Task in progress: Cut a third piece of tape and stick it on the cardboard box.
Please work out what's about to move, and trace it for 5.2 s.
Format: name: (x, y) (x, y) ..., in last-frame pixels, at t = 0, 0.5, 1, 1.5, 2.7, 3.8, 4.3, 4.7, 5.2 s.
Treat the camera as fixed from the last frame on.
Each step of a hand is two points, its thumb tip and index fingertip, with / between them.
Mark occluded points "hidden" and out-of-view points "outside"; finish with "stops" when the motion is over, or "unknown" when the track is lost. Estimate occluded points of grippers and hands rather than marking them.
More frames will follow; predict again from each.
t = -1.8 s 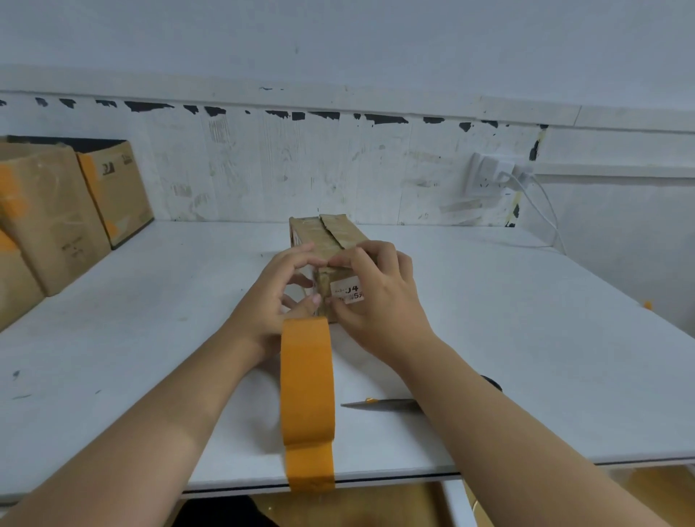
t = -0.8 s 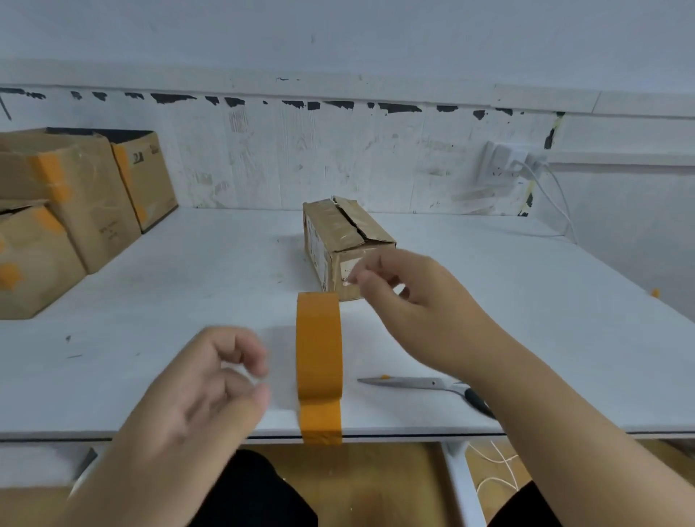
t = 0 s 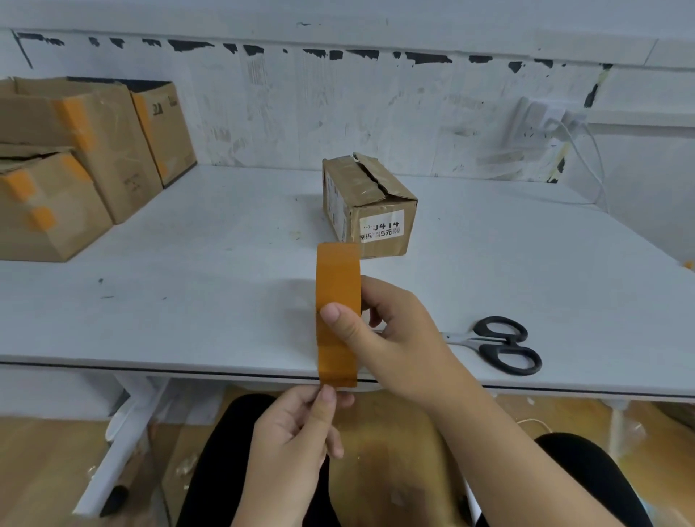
orange tape roll: (338, 301) (335, 293) (326, 280) (340, 286) (345, 285) (347, 299) stops
black-handled scissors: (475, 341) (475, 341) (475, 341) (475, 341) (475, 341) (464, 340) (484, 357) (478, 432) (455, 429)
left hand: (335, 390)/(347, 390) (334, 389)/(347, 409) (320, 465)/(313, 490) (328, 450)/(328, 496) (337, 429)/(341, 466) (340, 406)/(343, 437) (339, 413)/(343, 441) (347, 418)/(345, 439) (347, 413)/(345, 436)
right hand: (324, 300)/(335, 325) (325, 312)/(331, 326) (318, 315)/(323, 319) (340, 296)/(332, 309) (347, 321)/(351, 323) (501, 348)/(485, 329) (526, 370)/(510, 352) (526, 466)/(498, 414) (490, 464)/(486, 431)

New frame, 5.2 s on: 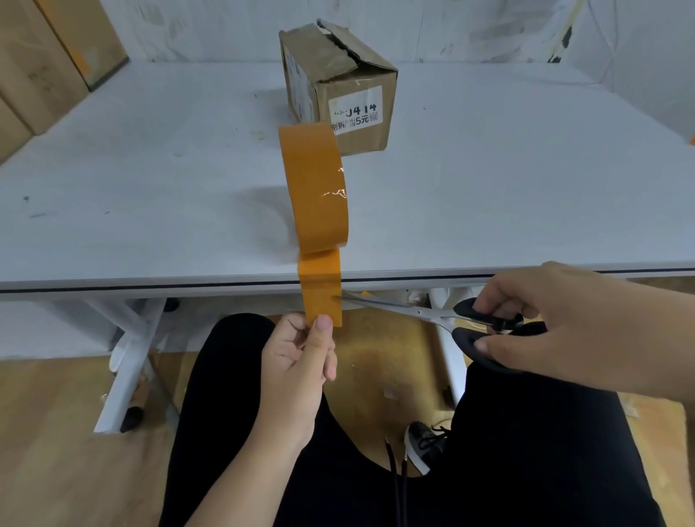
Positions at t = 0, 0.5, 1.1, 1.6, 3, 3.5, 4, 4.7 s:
black-handled scissors: (440, 316) (420, 309) (408, 304) (406, 303) (344, 337) (437, 112) (460, 208) (401, 201)
small piece of orange tape: hidden hidden hidden hidden (368, 339) (361, 345) (236, 213) (298, 26)
left hand: (328, 316)/(329, 338) (326, 317)/(331, 337) (337, 321)/(329, 324) (334, 310)/(336, 313) (387, 358)/(369, 379) (383, 401)/(370, 313) (203, 208)/(224, 200) (288, 18)/(300, 13)
right hand: (475, 345)/(472, 317) (449, 336)/(442, 303) (434, 325)/(436, 298) (433, 319)/(435, 294) (391, 334)/(371, 292) (486, 139)/(478, 108) (492, 206)/(485, 187) (364, 37)/(354, 47)

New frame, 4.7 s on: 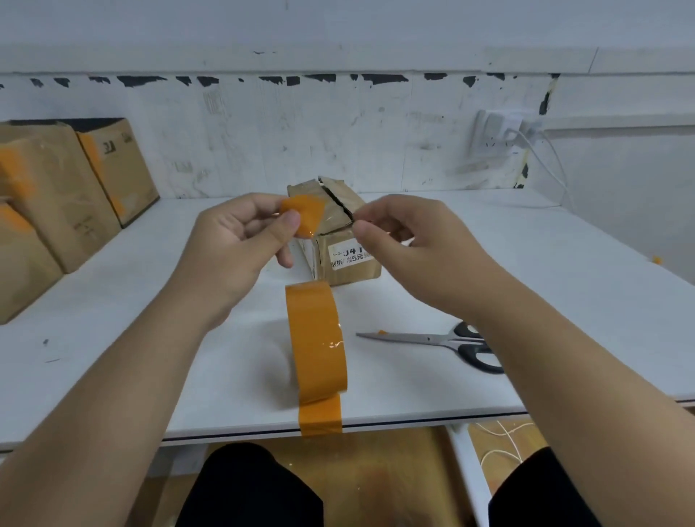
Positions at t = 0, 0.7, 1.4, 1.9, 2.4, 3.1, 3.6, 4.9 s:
small piece of orange tape: (303, 214) (318, 251) (322, 254) (321, 253) (323, 253) (323, 255) (319, 255) (324, 250)
left hand: (295, 212)/(305, 204) (315, 247)/(314, 241) (314, 255)/(305, 229) (315, 255)/(314, 241) (311, 249)/(315, 248) (311, 248)/(314, 252) (309, 247)/(310, 249) (312, 241)/(314, 249)
right hand: (356, 220)/(348, 222) (330, 246)/(333, 250) (331, 246)/(335, 248) (335, 246)/(337, 249) (333, 247)/(335, 248) (333, 249)/(334, 251) (329, 249)/(334, 254) (331, 238)/(333, 231)

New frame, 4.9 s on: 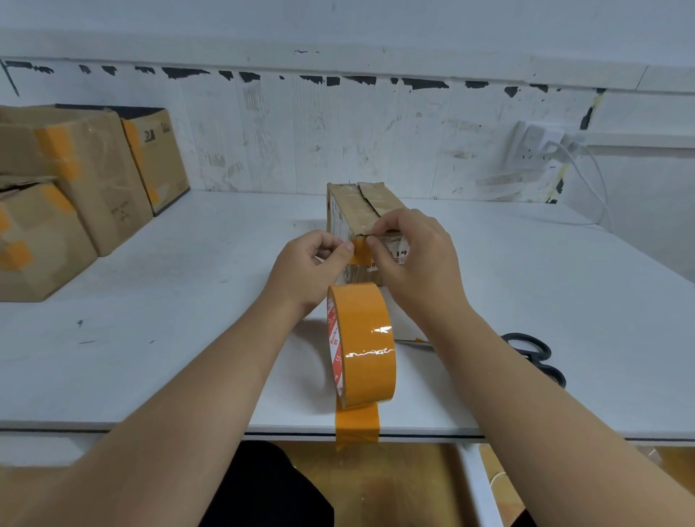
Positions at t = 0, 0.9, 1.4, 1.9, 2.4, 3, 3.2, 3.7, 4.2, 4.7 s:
left hand: (350, 241)/(349, 248) (351, 257)/(350, 252) (348, 242)/(348, 242) (348, 234)/(349, 241) (348, 236)/(348, 243) (354, 243)/(348, 241) (353, 248)/(347, 241) (351, 238)/(346, 240) (352, 238)/(347, 240) (353, 248)/(348, 238)
right hand: (371, 238)/(373, 232) (364, 259)/(370, 240) (367, 253)/(368, 233) (367, 240)/(367, 233) (368, 241)/(368, 236) (367, 251)/(367, 234) (367, 256)/(368, 235) (368, 244)/(367, 234) (361, 242)/(366, 233) (359, 255)/(369, 232)

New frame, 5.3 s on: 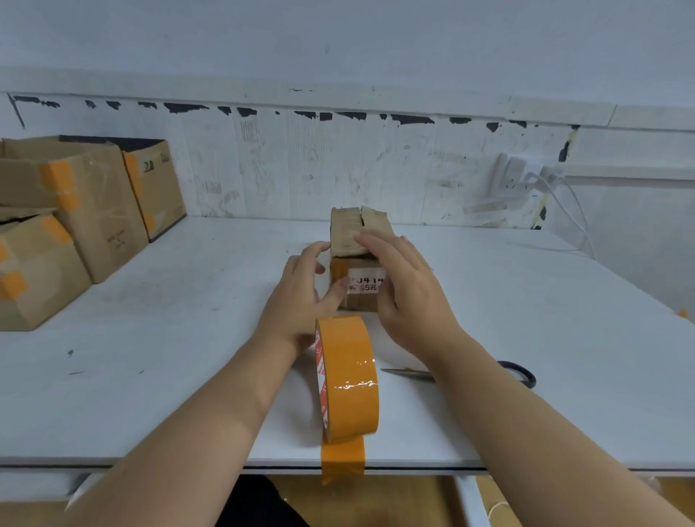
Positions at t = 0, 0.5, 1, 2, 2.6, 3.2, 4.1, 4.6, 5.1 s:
left hand: (350, 273)/(330, 241) (309, 264)/(307, 238) (337, 267)/(321, 222) (346, 275)/(352, 254) (350, 272)/(355, 255) (349, 287)/(355, 254) (354, 286)/(356, 253) (313, 262)/(328, 227) (308, 514)/(314, 474)
right hand: (391, 279)/(361, 235) (385, 277)/(370, 244) (364, 275)/(358, 258) (361, 272)/(358, 259) (361, 272)/(359, 262) (361, 284)/(360, 259) (366, 287)/(358, 255) (380, 279)/(370, 243) (378, 351)/(357, 320)

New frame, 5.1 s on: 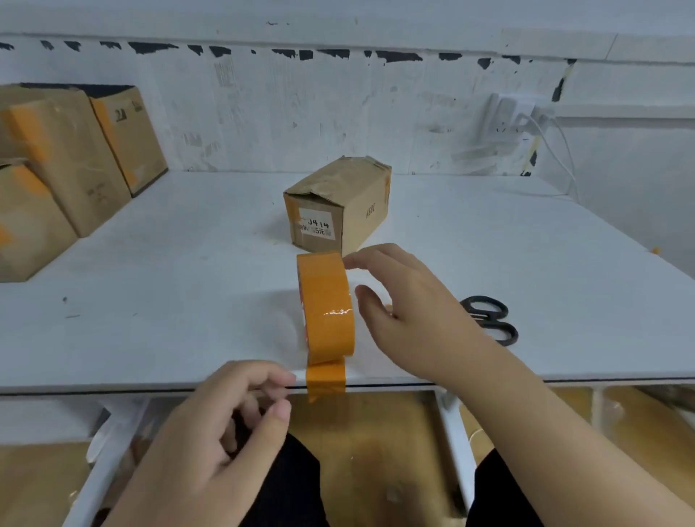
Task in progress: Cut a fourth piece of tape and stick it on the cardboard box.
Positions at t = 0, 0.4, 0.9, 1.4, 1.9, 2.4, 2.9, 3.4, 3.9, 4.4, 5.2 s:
black-handled scissors: (478, 319) (478, 319) (478, 319) (478, 319) (478, 319) (478, 319) (478, 319) (468, 316) (492, 328) (510, 452) (457, 451)
left hand: (292, 419)/(297, 388) (321, 410)/(328, 398) (326, 387)/(336, 399) (319, 416)/(329, 449) (324, 470)/(337, 505) (332, 402)/(340, 417) (331, 419)/(344, 443) (331, 423)/(344, 444) (331, 427)/(345, 445) (339, 418)/(345, 436) (337, 419)/(343, 437)
right hand: (357, 286)/(337, 258) (361, 343)/(333, 305) (329, 350)/(331, 319) (331, 344)/(343, 347) (326, 355)/(336, 347) (335, 364)/(323, 337) (465, 315)/(435, 294) (482, 312)/(475, 298) (507, 328)/(505, 321) (542, 462)/(510, 430) (487, 474)/(482, 437)

